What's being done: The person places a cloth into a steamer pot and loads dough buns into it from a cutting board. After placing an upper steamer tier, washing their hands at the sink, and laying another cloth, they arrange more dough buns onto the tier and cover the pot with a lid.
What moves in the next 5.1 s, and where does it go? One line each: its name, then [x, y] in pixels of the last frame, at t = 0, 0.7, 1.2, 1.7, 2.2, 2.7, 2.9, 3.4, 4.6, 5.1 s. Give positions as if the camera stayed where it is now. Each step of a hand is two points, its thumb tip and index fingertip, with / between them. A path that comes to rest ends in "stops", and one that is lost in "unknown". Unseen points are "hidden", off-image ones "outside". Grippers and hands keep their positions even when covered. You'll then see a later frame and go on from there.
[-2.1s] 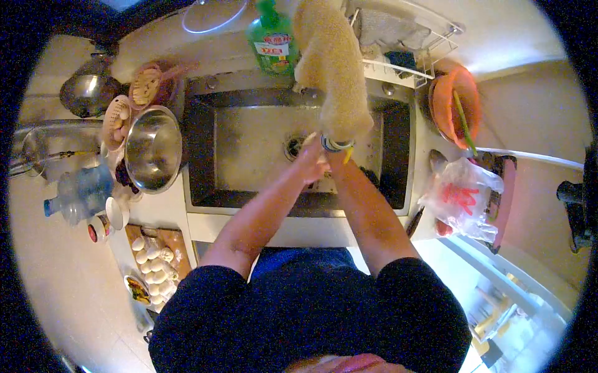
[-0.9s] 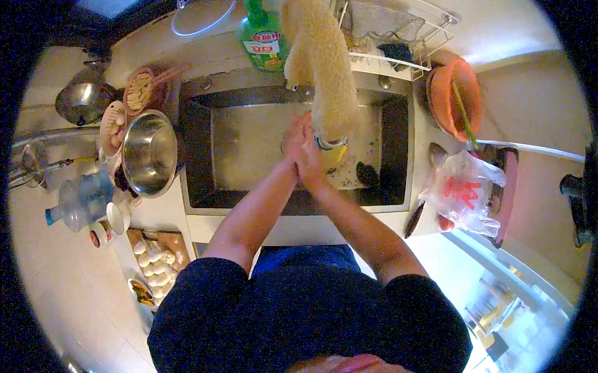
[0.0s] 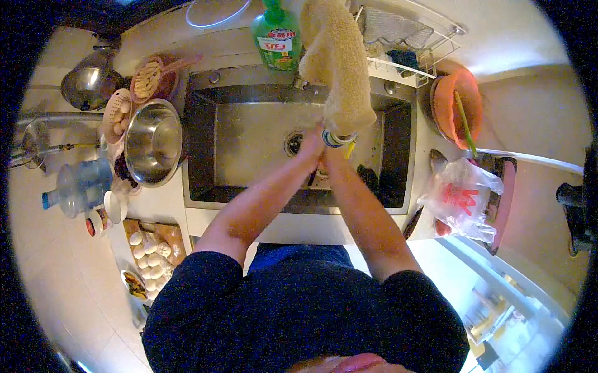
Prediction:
white steamer cloth: hidden [318, 124] [342, 135] [364, 147] [332, 172] [267, 349] [264, 366] outside [187, 372] [184, 370]
left hand: [328, 130]/[328, 125] [316, 104]/[313, 103] [329, 96]/[327, 94] [300, 211]/[301, 204] [289, 314]/[282, 305] outside outside outside outside outside
right hand: [319, 128]/[314, 123] [321, 128]/[317, 126] [329, 152]/[343, 150] [358, 176]/[359, 161] [327, 199]/[327, 183] outside outside outside outside outside

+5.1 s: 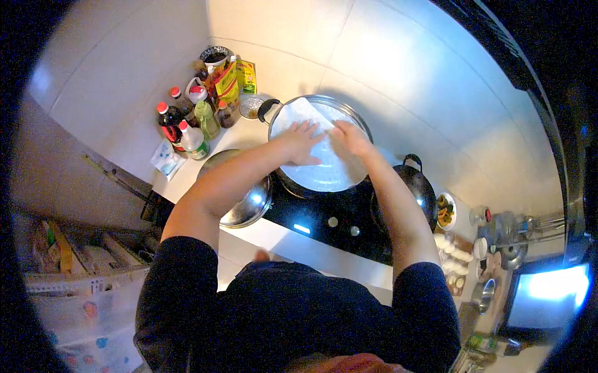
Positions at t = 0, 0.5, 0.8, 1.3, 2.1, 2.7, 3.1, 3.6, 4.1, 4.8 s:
twisted dough roll with green flecks: [434, 271] [434, 271] [434, 271] [434, 271] [434, 271] [439, 265] [443, 261] [363, 149] [302, 110] hidden
left hand: [318, 163]/[323, 132] [318, 154]/[315, 134] [329, 126]/[330, 115] [338, 126]/[334, 110] [356, 165]/[365, 144] [358, 316]/[358, 306] [342, 322]/[340, 316] [255, 274]/[255, 267] [215, 263]/[216, 258] [337, 264]/[341, 259]
right hand: [334, 131]/[338, 123] [327, 133]/[335, 122] [326, 166]/[331, 165] [350, 179]/[351, 170] [431, 316]/[429, 308] [432, 276]/[438, 267] [450, 259]/[448, 256] [363, 159]/[361, 142] [299, 117]/[295, 103] [456, 262]/[461, 256]

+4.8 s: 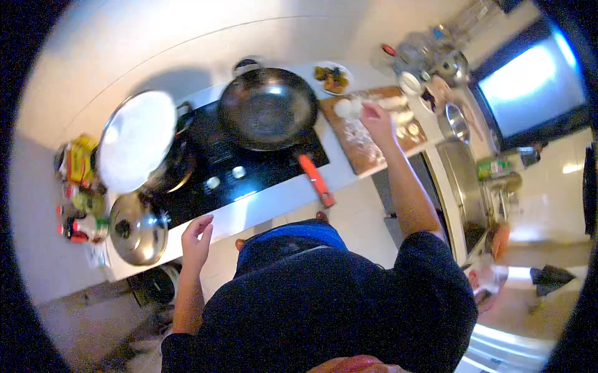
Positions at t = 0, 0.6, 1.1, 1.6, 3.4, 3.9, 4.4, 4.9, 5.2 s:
twisted dough roll with green flecks: [413, 129] [411, 127] [408, 88] [109, 144] [107, 159] stops
twisted dough roll with green flecks: [401, 132] [401, 132] [401, 132] hidden [401, 119] [122, 156] [113, 176] stops
left hand: [210, 226]/[210, 218] [300, 218]/[296, 215] [275, 240]/[271, 237] [194, 285]/[194, 282] [298, 259]/[290, 258] [220, 284]/[216, 281] [202, 291]/[198, 287] [242, 245]/[236, 240] [294, 234]/[286, 231]
right hand: [360, 117]/[364, 107] [408, 132]/[414, 120] [408, 90]/[406, 82] [113, 155]/[101, 149] [402, 113]/[400, 108] [126, 169]/[114, 160] [114, 179]/[103, 172] [364, 127]/[364, 115] [387, 125]/[388, 114]

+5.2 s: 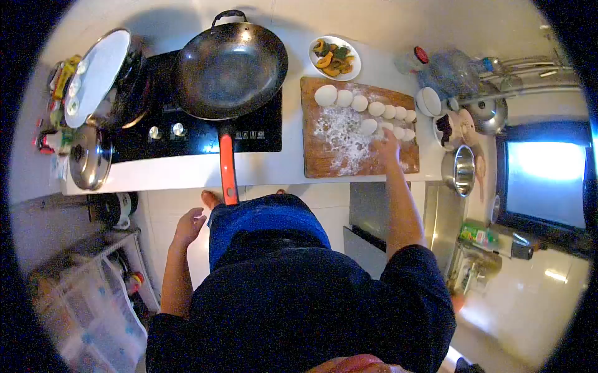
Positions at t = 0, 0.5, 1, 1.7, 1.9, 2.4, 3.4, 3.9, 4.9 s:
large round white dough bun: [325, 95] [325, 95] [325, 95] [317, 95] [318, 96] [284, 42] [85, 78] stops
left hand: [204, 217]/[200, 210] [208, 245]/[202, 238] [205, 244]/[200, 237] [209, 250]/[202, 243] [207, 249]/[201, 243] [183, 243]/[179, 238] [128, 236]/[128, 231] [128, 228]/[128, 224] [195, 255]/[189, 251]
right hand: [373, 141]/[382, 129] [358, 129]/[362, 118] [341, 110]/[348, 90] [316, 102]/[313, 86] [314, 102]/[313, 86] [265, 57]/[272, 33] [84, 87]/[73, 76] [86, 78]/[82, 54] [335, 103]/[330, 84]

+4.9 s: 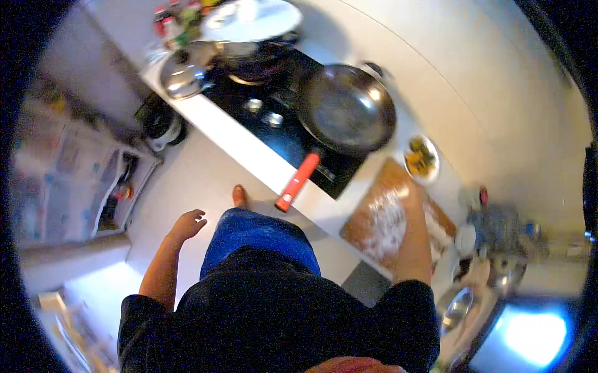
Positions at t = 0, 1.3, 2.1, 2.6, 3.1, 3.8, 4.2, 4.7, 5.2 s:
round white dough bun: [402, 192] outside stops
round white dough bun: [415, 200] [415, 200] [415, 200] [415, 200] [416, 200] outside [276, 5] stops
left hand: [206, 222]/[203, 215] [161, 164]/[161, 163] [182, 153]/[184, 149] [220, 190]/[220, 183] [195, 243]/[191, 239] [180, 175]/[180, 173] [166, 178]/[167, 177] [176, 164]/[178, 160] [214, 196]/[214, 189]
right hand: [401, 196]/[408, 179] [266, 2]/outside [358, 46]/[372, 35] [417, 230]/[429, 223] [411, 204]/[418, 195] [281, 4]/outside [273, 15]/[277, 5] [330, 38]/[347, 30] [424, 234]/[433, 230]

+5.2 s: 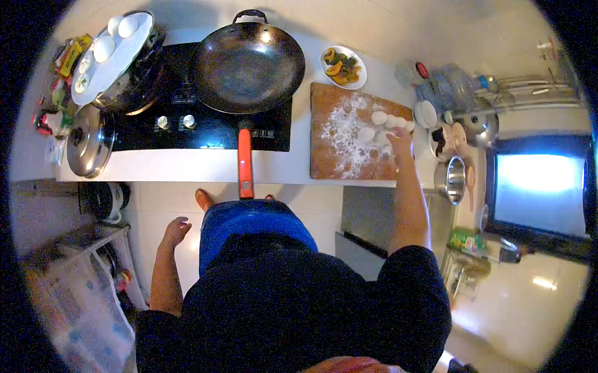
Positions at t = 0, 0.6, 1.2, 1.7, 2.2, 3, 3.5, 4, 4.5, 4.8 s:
round white dough bun: [378, 117] [376, 116] [132, 38] [111, 54] [112, 54] [112, 54] [112, 54] [112, 54] [112, 54] hidden
round white dough bun: [366, 134] [366, 134] [366, 134] [366, 134] [366, 134] [366, 134] [365, 128] [361, 124] [177, 46] [74, 75]
left hand: [188, 226]/[184, 220] [206, 266]/[200, 265] [168, 240]/[166, 238] [146, 249]/[145, 249] [155, 230]/[153, 227] [206, 258]/[200, 257] [214, 256]/[208, 254] [211, 257]/[205, 256] [169, 248]/[169, 248] [143, 255]/[144, 256]
right hand: [388, 135]/[394, 128] [371, 116]/[374, 110] [132, 52]/[127, 36] [109, 63]/[109, 48] [277, 96]/[290, 81] [401, 113]/[403, 106] [363, 134]/[362, 121] [360, 131]/[363, 118] [179, 61]/[180, 37] [80, 82]/[77, 67]

